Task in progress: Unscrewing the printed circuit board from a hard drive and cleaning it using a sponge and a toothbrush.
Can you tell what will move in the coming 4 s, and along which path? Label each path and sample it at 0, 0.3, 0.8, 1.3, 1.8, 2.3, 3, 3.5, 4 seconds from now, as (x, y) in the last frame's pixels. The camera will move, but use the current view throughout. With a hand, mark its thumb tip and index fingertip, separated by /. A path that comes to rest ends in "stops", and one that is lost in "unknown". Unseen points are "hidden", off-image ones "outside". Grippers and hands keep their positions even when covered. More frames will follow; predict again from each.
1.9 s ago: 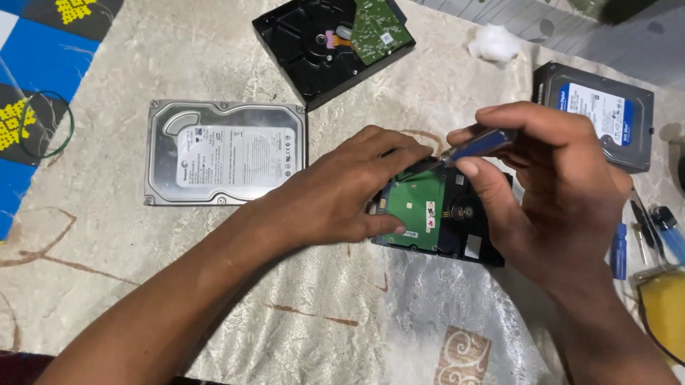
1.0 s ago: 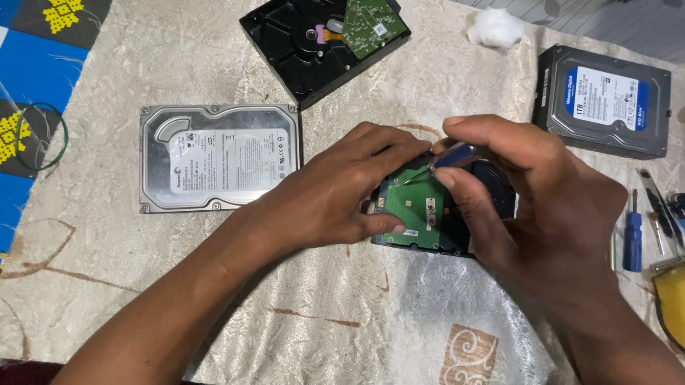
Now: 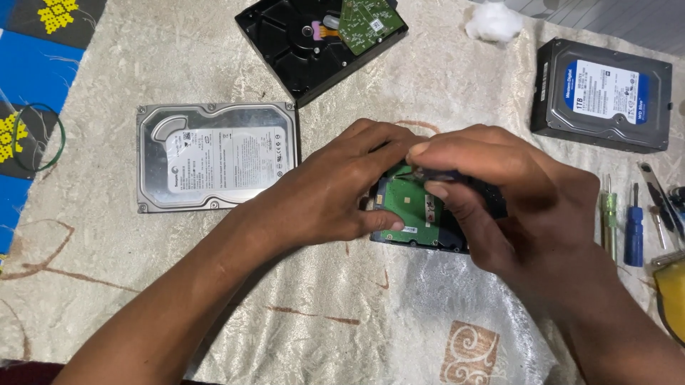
screwdriver with translucent blue handle: (428, 173) (445, 162) (415, 138) (393, 120) (427, 137) (439, 148) (447, 151) (455, 145) (462, 146)
left hand: (402, 231)/(425, 145) (406, 207)/(431, 131) (428, 182)/(432, 173) (426, 160)/(383, 163) (421, 168)/(398, 162) (425, 169)/(415, 169) (407, 167)/(404, 168) (413, 183)/(407, 172) (426, 172)/(428, 162)
right hand: (432, 186)/(431, 152) (428, 161)/(457, 135) (438, 171)/(410, 153) (404, 147)/(436, 114) (399, 145)/(464, 96) (407, 155)/(441, 108) (405, 148)/(455, 100) (431, 153)/(448, 89) (408, 147)/(461, 91)

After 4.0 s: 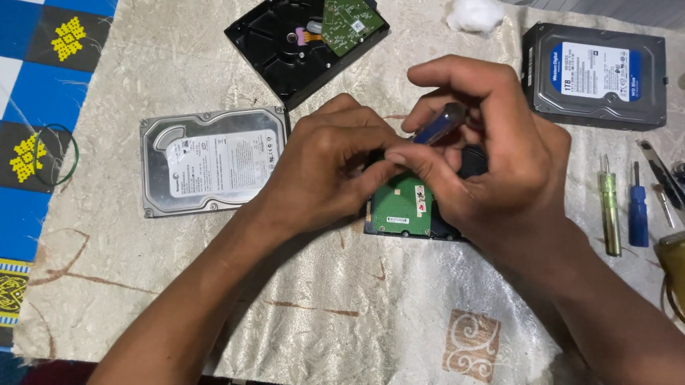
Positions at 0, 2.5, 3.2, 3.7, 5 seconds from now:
screwdriver with translucent blue handle: (431, 132) (566, 111) (489, 170) (483, 171) (471, 163)
left hand: (405, 161)/(407, 151) (350, 162)/(364, 186) (415, 241)/(435, 151) (413, 249)/(433, 139) (412, 238)/(432, 134)
right hand: (383, 137)/(422, 79) (632, 91)/outside (468, 172)/(503, 135) (467, 173)/(492, 138) (456, 155)/(478, 126)

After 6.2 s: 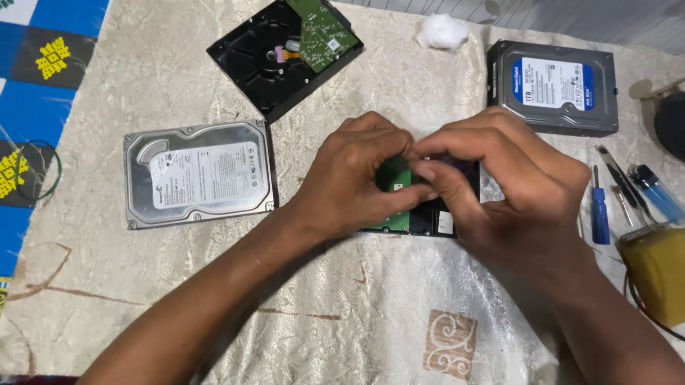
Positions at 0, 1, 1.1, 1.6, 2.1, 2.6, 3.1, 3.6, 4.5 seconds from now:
screwdriver with translucent blue handle: (444, 163) (437, 157) (439, 165) (501, 141) (649, 144) (662, 147) (658, 150) (514, 188) (489, 192)
left hand: (431, 189)/(414, 169) (415, 191)/(433, 140) (419, 184)/(429, 136) (402, 205)/(407, 185) (424, 183)/(417, 175) (543, 160)/(534, 163) (575, 158)/(567, 157) (432, 201)/(455, 137) (381, 237)/(381, 147)
right hand: (419, 148)/(424, 144) (408, 166)/(426, 121) (401, 163)/(427, 116) (479, 135)/(522, 86) (654, 128)/outside (641, 142)/(661, 109) (631, 143)/(657, 113) (490, 214)/(508, 166) (483, 201)/(487, 172)

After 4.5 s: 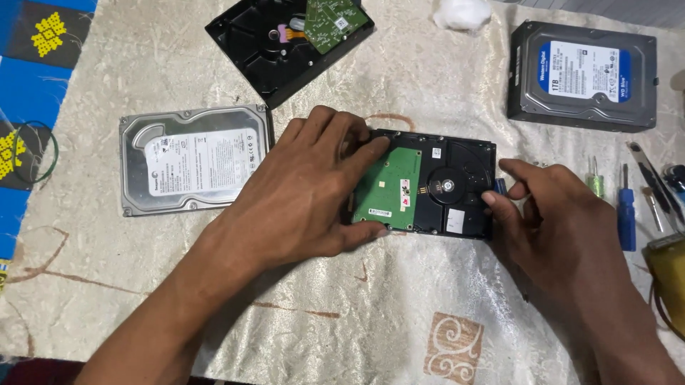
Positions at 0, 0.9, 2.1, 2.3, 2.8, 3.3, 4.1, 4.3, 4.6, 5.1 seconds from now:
screwdriver with translucent blue handle: (501, 190) (532, 209) stops
green hard drive circuit board: (387, 188) (401, 197) (467, 210) (463, 209) (467, 210) (460, 208) (456, 207) (457, 206) (472, 203) (460, 205)
left hand: (382, 235)/(385, 139) (390, 241)/(405, 151) (441, 244)/(446, 164) (437, 242)/(443, 144) (440, 217)/(415, 209) (438, 217)/(414, 200) (421, 193)/(392, 212) (421, 194)/(394, 211) (442, 218)/(412, 222) (457, 246)/(463, 149)
right hand: (494, 200)/(500, 169) (489, 195)/(496, 166) (498, 209)/(499, 208) (498, 212)/(498, 206) (488, 220)/(493, 201) (480, 224)/(482, 197) (471, 228)/(473, 199) (473, 224)/(471, 197) (498, 200)/(498, 169) (473, 215)/(476, 193)

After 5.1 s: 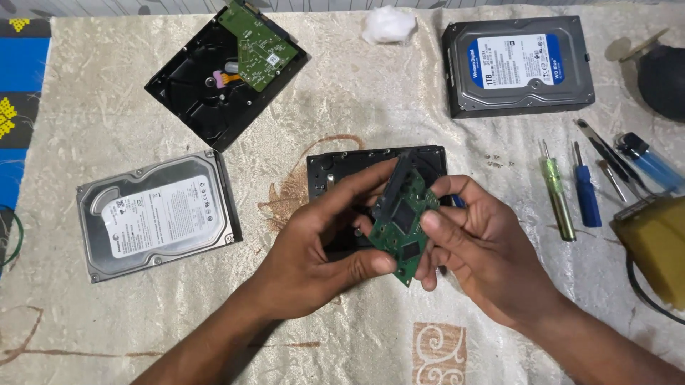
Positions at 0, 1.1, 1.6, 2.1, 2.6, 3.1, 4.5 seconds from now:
green hard drive circuit board: (405, 217) (340, 186) (333, 190) (335, 193) (326, 209) (336, 192) (351, 209)
yellow sponge: (654, 248) hidden hidden (565, 258) (383, 219) (386, 240) (491, 250)
left hand: (393, 263)/(393, 164) (313, 188)/(355, 143) (295, 180)/(362, 138) (280, 160)/(373, 143) (302, 172)/(386, 149) (295, 167)/(368, 135) (313, 184)/(386, 171)

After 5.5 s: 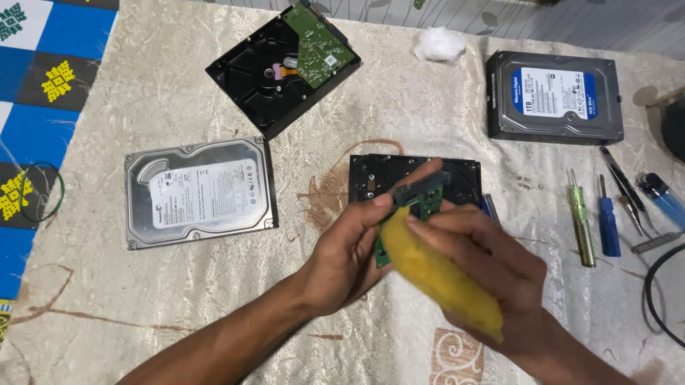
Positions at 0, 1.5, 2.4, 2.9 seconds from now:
green hard drive circuit board: (412, 212) (401, 209) (387, 201) (378, 207)
yellow sponge: (440, 274) (405, 310) (413, 275) (440, 259)
left hand: (385, 198)/(438, 167) (370, 198)/(440, 172) (356, 180)/(423, 167) (350, 179)/(412, 170)
right hand: (429, 279)/(418, 225) (426, 279)/(392, 251) (422, 243)/(423, 237) (448, 228)/(439, 203)

